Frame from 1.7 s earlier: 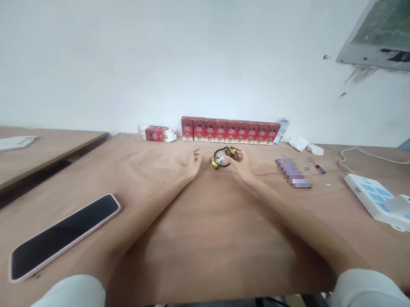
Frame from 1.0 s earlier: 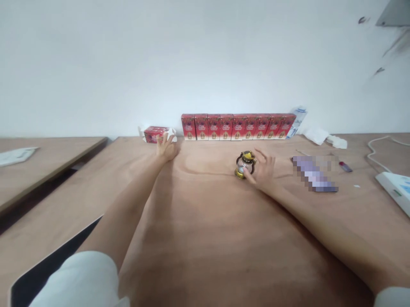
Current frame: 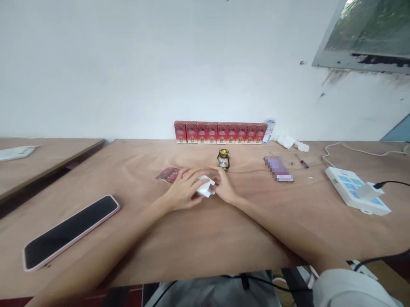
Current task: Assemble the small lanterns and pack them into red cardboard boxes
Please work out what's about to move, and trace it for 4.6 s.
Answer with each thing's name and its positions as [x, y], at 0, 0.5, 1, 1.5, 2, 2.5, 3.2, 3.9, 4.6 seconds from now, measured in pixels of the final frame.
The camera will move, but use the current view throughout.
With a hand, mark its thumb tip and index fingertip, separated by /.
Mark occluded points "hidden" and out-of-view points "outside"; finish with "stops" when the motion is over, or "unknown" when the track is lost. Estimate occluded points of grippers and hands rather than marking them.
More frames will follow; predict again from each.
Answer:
black and gold small lantern: [223, 159] [223, 159] [223, 159] [223, 159] [223, 159] [223, 159] [223, 159] [223, 159] [231, 144]
red cardboard lantern box: [186, 179] [184, 183] [185, 180] [183, 181] [185, 183] [186, 184] [192, 184] [188, 178] [203, 189]
left hand: [203, 195]/[211, 184] [202, 198]/[200, 188] [199, 195]/[199, 185] [197, 191]/[200, 182] [202, 196]/[206, 186] [204, 198]/[209, 186] [204, 203]/[206, 187] [192, 176]/[186, 164] [207, 188]/[207, 172]
right hand: [208, 185]/[210, 169] [212, 185]/[207, 185] [207, 187]/[206, 180] [209, 188]/[206, 179] [205, 191]/[209, 183] [204, 192]/[209, 183] [203, 197]/[204, 179] [202, 206]/[197, 198] [229, 142]/[233, 137]

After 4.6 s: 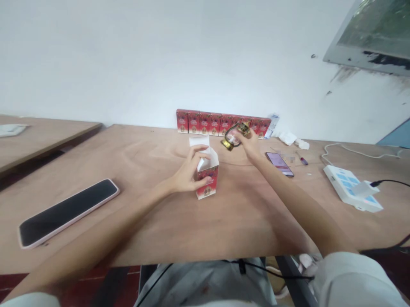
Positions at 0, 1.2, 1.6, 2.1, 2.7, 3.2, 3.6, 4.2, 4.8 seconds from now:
black and gold small lantern: [235, 136] [211, 161] [211, 160] [212, 163] [213, 167] hidden hidden hidden hidden
red cardboard lantern box: [207, 177] [210, 181] [210, 179] [211, 177] [212, 178] [213, 176] [212, 176] [220, 169] [261, 139]
left hand: [210, 177]/[211, 160] [217, 178]/[206, 158] [217, 179]/[205, 157] [214, 176]/[214, 158] [214, 179]/[212, 159] [215, 183]/[206, 160] [216, 188]/[214, 161] [216, 192]/[214, 164] [193, 151]/[189, 144]
right hand: [233, 133]/[237, 129] [211, 164]/[201, 157] [210, 163]/[204, 155] [225, 151]/[222, 142] [219, 155]/[214, 146] [220, 166]/[215, 167] [209, 176]/[205, 167] [210, 180]/[217, 160] [255, 145]/[266, 130]

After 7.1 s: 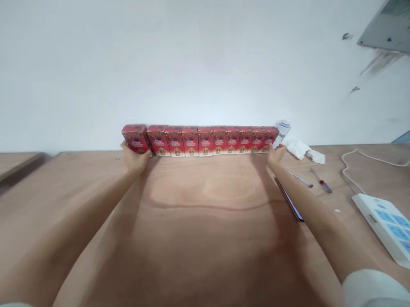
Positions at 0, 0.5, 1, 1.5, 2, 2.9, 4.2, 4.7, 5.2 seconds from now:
red cardboard lantern box: [136, 139] [179, 194] [197, 239] [196, 242] [194, 243] [124, 205] [147, 219] [141, 221] [139, 216]
white small lantern: hidden hidden hidden hidden hidden [196, 191] [213, 213] stops
row of red cardboard boxes: [211, 141] [214, 153] stops
left hand: [152, 151]/[130, 140] [173, 206]/[178, 183] [190, 248]/[197, 223] [188, 250]/[197, 227] [189, 249]/[191, 226] [145, 210]/[111, 202] [144, 214]/[150, 211] [136, 210]/[146, 209] [141, 211]/[147, 206]
right hand: [271, 143]/[277, 141] [209, 210]/[214, 187] [211, 255]/[213, 225] [215, 256]/[218, 229] [221, 249]/[219, 249] [231, 188]/[229, 182] [165, 254]/[167, 237] [180, 246]/[167, 235] [182, 240]/[170, 220]

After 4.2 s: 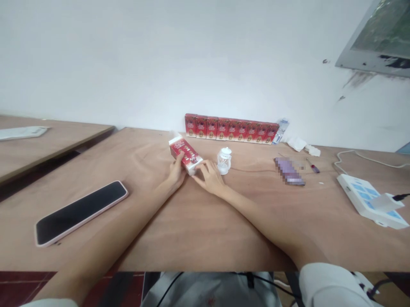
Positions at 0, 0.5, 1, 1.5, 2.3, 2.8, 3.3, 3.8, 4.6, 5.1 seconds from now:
red cardboard lantern box: [186, 154] [183, 154] [182, 151] [184, 151] [185, 152] [178, 150] [179, 152] [170, 149] [201, 161] [201, 157]
left hand: [184, 153]/[186, 154] [179, 150]/[183, 153] [182, 150]/[184, 152] [182, 150]/[184, 153] [186, 152]/[183, 153] [176, 147]/[180, 150] [180, 150]/[177, 152] [170, 145]/[174, 145] [199, 164]/[196, 154] [205, 164]/[196, 150]
right hand: [194, 175]/[194, 170] [202, 175]/[195, 167] [203, 173]/[197, 161] [205, 176]/[199, 160] [202, 180]/[197, 159] [202, 178]/[197, 159] [200, 181]/[190, 179] [199, 174]/[200, 158] [201, 169]/[204, 167] [196, 176]/[202, 159]

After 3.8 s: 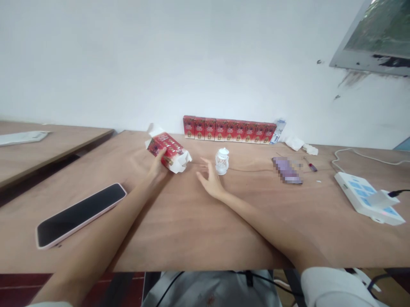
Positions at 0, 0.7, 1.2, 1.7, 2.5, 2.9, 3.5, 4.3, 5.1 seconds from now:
red cardboard lantern box: [168, 151] [198, 162] [198, 158] [170, 155] [131, 151] stops
white small lantern: [222, 161] [222, 161] [222, 161] [220, 162] [203, 162] [204, 165] [212, 168] [193, 156] [205, 163]
left hand: [168, 147]/[172, 147] [197, 165]/[194, 156] [202, 165]/[194, 152] unknown
right hand: [197, 175]/[198, 159] [199, 170]/[202, 167] [194, 177]/[200, 160] [217, 167]/[211, 159] [204, 163]/[206, 166] [205, 168]/[208, 173] [219, 148]/[224, 157] [234, 158]/[234, 158] [212, 172]/[211, 173]

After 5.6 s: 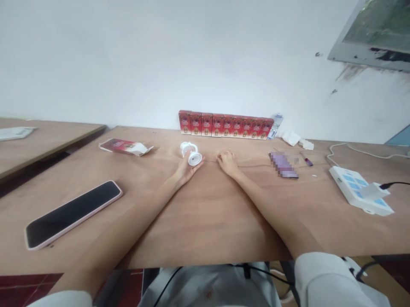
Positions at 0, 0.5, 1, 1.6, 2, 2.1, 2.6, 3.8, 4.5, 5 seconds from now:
white small lantern: [192, 154] [194, 152] [198, 149] [201, 150] [201, 151] [202, 151] [202, 152] [206, 153] [205, 153] [203, 152]
left hand: [190, 148]/[195, 153] [191, 147]/[196, 149] [198, 146]/[201, 146] [202, 146]/[205, 146] [202, 145]/[206, 147] [204, 145]/[207, 147] [206, 144]/[209, 148] [211, 147]/[209, 151] [209, 147]/[208, 151] [205, 147]/[205, 149]
right hand: [218, 158]/[217, 159] [226, 158]/[223, 156] [207, 154]/[206, 152] [208, 155]/[207, 153] [209, 155]/[208, 154] [209, 155]/[208, 154] [210, 156]/[208, 155] [210, 157]/[209, 151] [208, 157]/[209, 149] [215, 155]/[214, 154]

